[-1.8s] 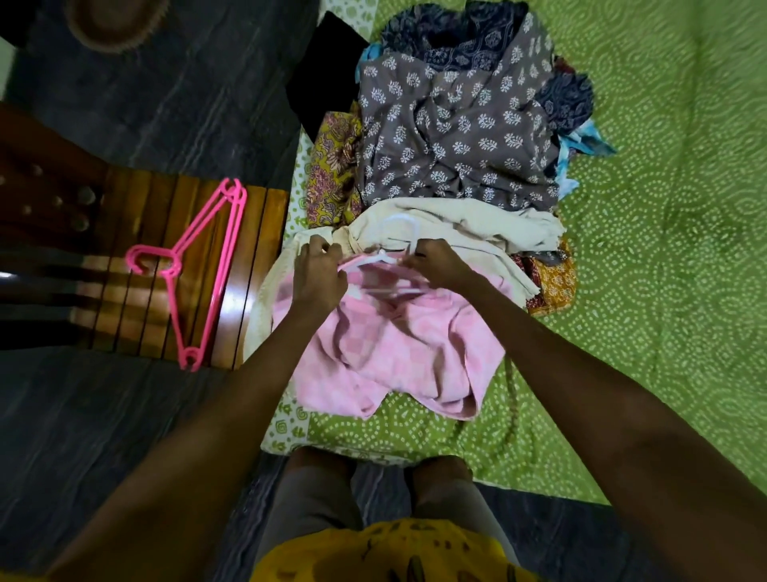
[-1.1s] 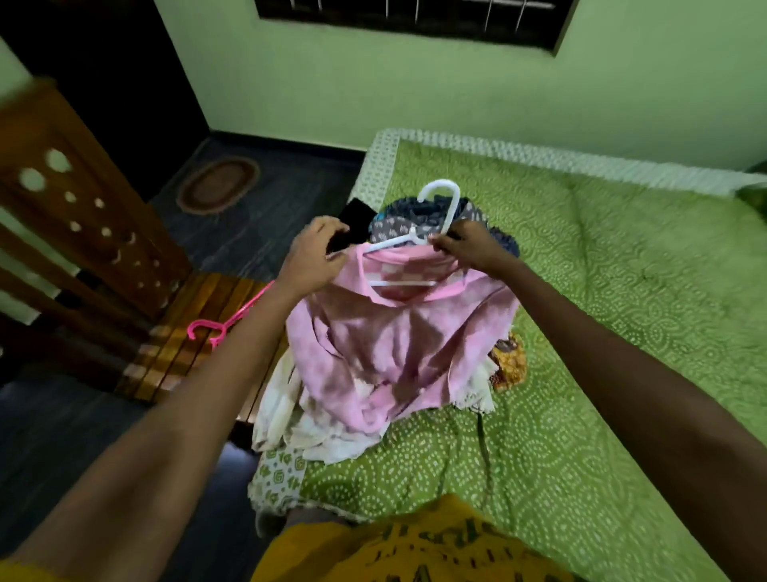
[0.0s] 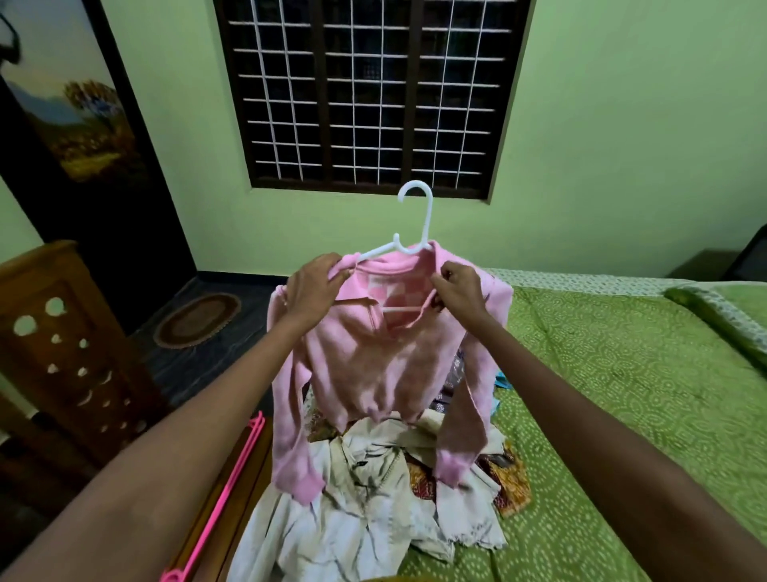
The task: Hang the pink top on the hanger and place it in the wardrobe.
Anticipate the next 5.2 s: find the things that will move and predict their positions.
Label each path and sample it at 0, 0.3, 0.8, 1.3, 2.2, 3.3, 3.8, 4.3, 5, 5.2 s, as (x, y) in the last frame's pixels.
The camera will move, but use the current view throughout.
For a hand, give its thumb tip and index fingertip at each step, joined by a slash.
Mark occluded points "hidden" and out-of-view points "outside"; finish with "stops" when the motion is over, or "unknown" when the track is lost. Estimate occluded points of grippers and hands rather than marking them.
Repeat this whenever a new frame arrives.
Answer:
pink checkered top: (386, 354) (384, 365) (392, 359) (394, 379) (641, 562) hidden hidden hidden hidden hidden
white plastic hanger: (409, 250) (412, 253) (413, 254) (432, 269) (730, 432) hidden hidden hidden hidden hidden
left hand: (348, 265)/(339, 271) (346, 268)/(340, 273) (351, 269)/(342, 271) (375, 269)/(369, 267) (542, 417)/(545, 384) outside unknown
right hand: (437, 281)/(446, 287) (461, 278)/(458, 260) (460, 281)/(455, 282) (466, 299)/(463, 285) (766, 469)/outside unknown

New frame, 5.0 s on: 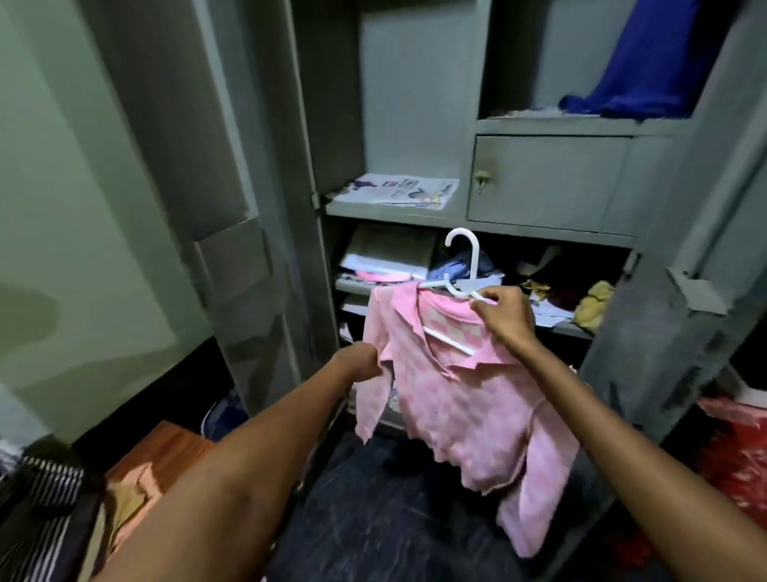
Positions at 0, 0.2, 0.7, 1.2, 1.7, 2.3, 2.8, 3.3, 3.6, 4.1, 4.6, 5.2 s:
pink checkered top: (467, 396) (474, 373) (530, 280) (567, 160) (567, 88) (605, 0) outside outside outside outside outside outside
white plastic hanger: (459, 292) (491, 271) (563, 178) outside outside outside outside outside outside outside outside outside
left hand: (381, 369)/(370, 364) (410, 334)/(396, 330) (459, 232)/(451, 230) (492, 123)/(486, 112) (505, 10)/outside outside outside outside outside outside outside (597, 37)/(588, 39)
right hand: (471, 302)/(470, 298) (501, 280)/(499, 277) (570, 187)/(576, 194) outside outside outside outside outside outside outside outside outside

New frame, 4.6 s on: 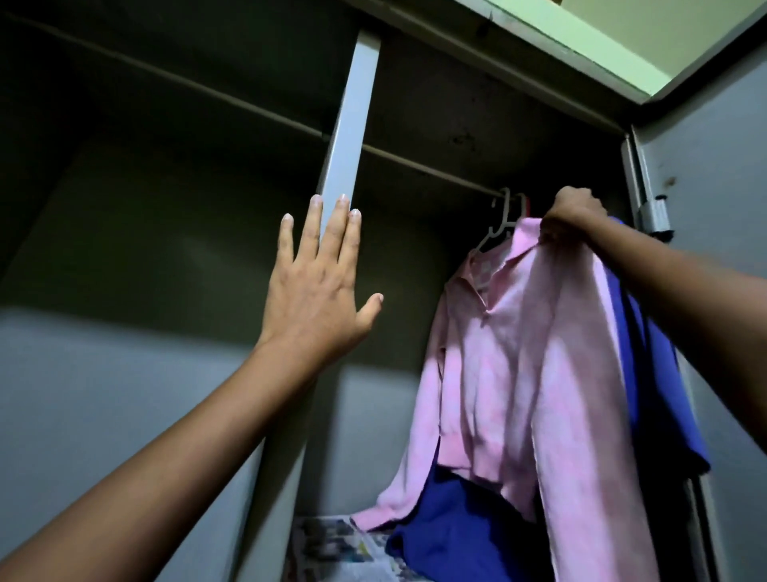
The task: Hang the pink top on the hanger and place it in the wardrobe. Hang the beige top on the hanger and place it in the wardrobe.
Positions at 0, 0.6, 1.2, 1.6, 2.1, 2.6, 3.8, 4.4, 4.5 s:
pink checkered top: (527, 372) (566, 402) (609, 427) (541, 387) (541, 422) outside hidden hidden hidden
left hand: (385, 285)/(354, 197) (544, 524)/(500, 505) outside (543, 563)/(507, 537) outside unknown
right hand: (544, 229)/(562, 213) (571, 384)/(579, 401) outside outside outside unknown

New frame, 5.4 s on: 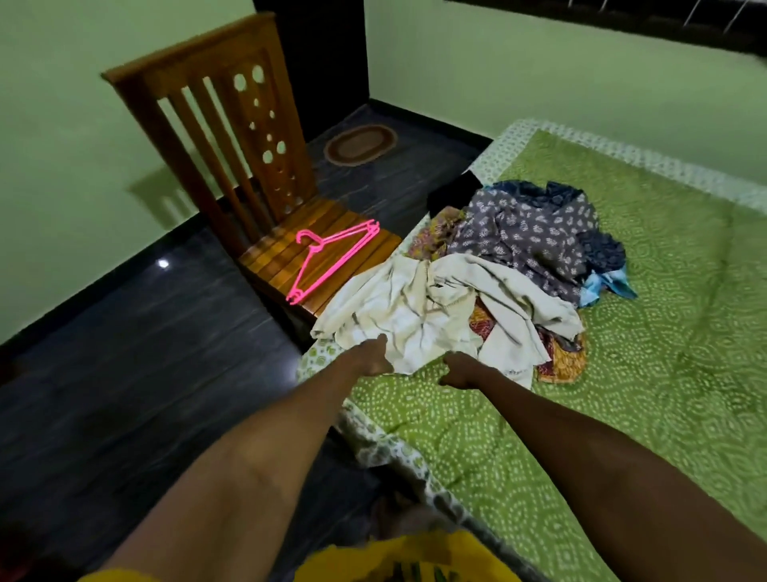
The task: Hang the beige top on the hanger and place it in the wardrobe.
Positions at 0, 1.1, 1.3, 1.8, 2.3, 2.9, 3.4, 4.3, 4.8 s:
beige striped top: (395, 310) (407, 331) (408, 337) (393, 327) (429, 276) (441, 261) (441, 266) (455, 261) (464, 240)
left hand: (392, 366)/(377, 331) (419, 279)/(425, 262) (420, 274)/(428, 256) (398, 275)/(401, 271) (414, 191)/(419, 190) (432, 148)/(434, 157) (447, 143)/(441, 151) (416, 155)/(406, 158) (386, 121)/(393, 123)
right hand: (433, 377)/(446, 355) (474, 302)/(481, 297) (460, 300)/(475, 295) (463, 296)/(466, 293) (496, 242)/(514, 244) (505, 241)/(498, 228) (493, 242)/(498, 228) (525, 217)/(531, 221) (528, 168)/(537, 173)

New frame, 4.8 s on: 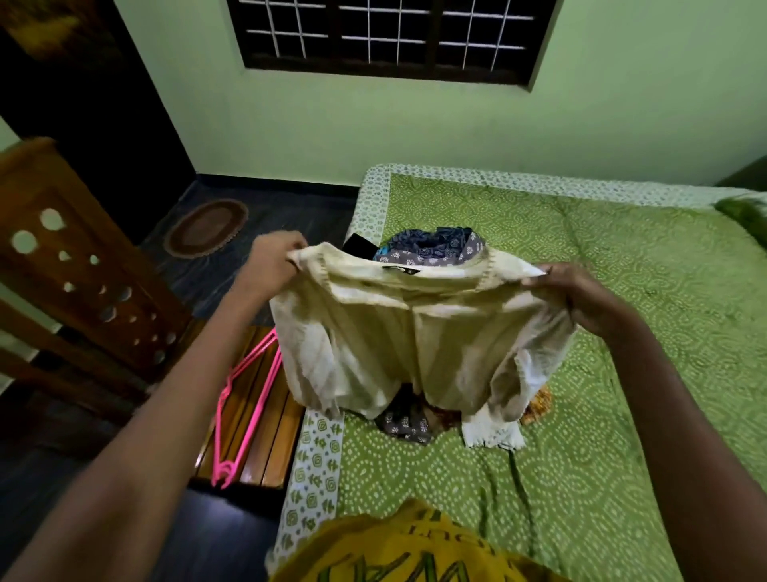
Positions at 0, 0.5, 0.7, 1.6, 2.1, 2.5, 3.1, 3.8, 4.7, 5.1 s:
beige striped top: (417, 336) (406, 340) (394, 338) (409, 437) (410, 450) (410, 450) (410, 450) (410, 450) (410, 450) (425, 449)
pink plastic hanger: (246, 402) (246, 402) (246, 402) (246, 402) (246, 402) (246, 402) (246, 402) (244, 389) (423, 359) (479, 365)
left hand: (295, 255)/(303, 253) (295, 245)/(300, 253) (293, 266)/(299, 273) (346, 366)/(347, 371) (345, 452)/(306, 414) (258, 461)/(234, 447) (219, 436)/(207, 439) (230, 424)/(225, 427) (376, 357)/(367, 359) (395, 351)/(382, 349)
right hand: (521, 291)/(515, 282) (525, 276)/(526, 300) (518, 294)/(506, 303) (506, 352)/(513, 359) (421, 399)/(427, 387) (315, 412)/(320, 398) (244, 395)/(241, 386) (250, 384)/(244, 372) (430, 345)/(427, 349) (493, 347)/(489, 357)

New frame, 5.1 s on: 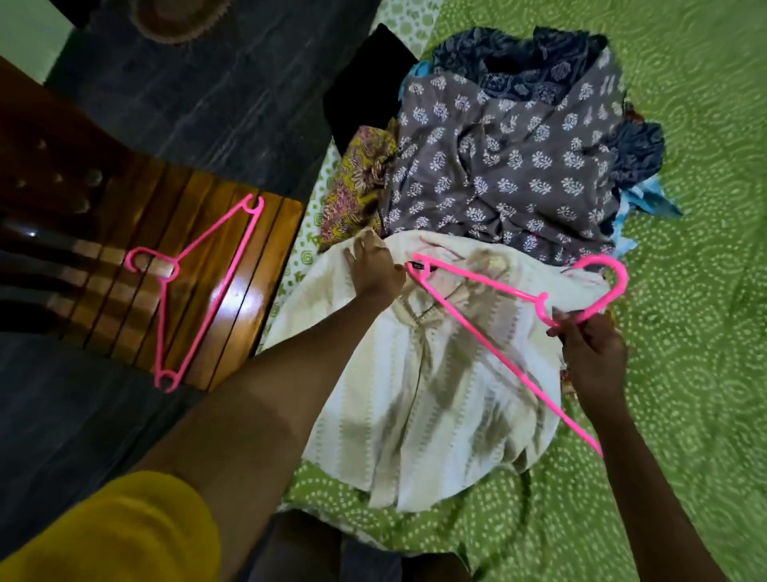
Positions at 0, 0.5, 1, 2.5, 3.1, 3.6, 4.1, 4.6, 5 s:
beige striped top: (419, 378) (406, 379) (404, 378) (399, 380) (403, 374) (392, 370) (400, 373) (451, 389) (512, 437)
pink plastic hanger: (527, 336) (470, 300) (413, 274) (394, 250) (389, 256) (402, 248) (423, 268) (566, 253) outside
left hand: (401, 261)/(383, 252) (371, 269)/(373, 251) (372, 250)/(366, 249) (448, 241)/(443, 244) (440, 264)/(444, 263) (364, 257)/(342, 232) (339, 273)/(341, 259) (384, 280)/(393, 255) (386, 223)/(392, 109)
right hand: (565, 310)/(550, 324) (480, 267)/(476, 276) (459, 283)/(457, 270) (507, 277)/(509, 266) (462, 283)/(460, 274) (422, 260)/(418, 243) (440, 277)/(438, 266) (635, 249)/(662, 278) unknown

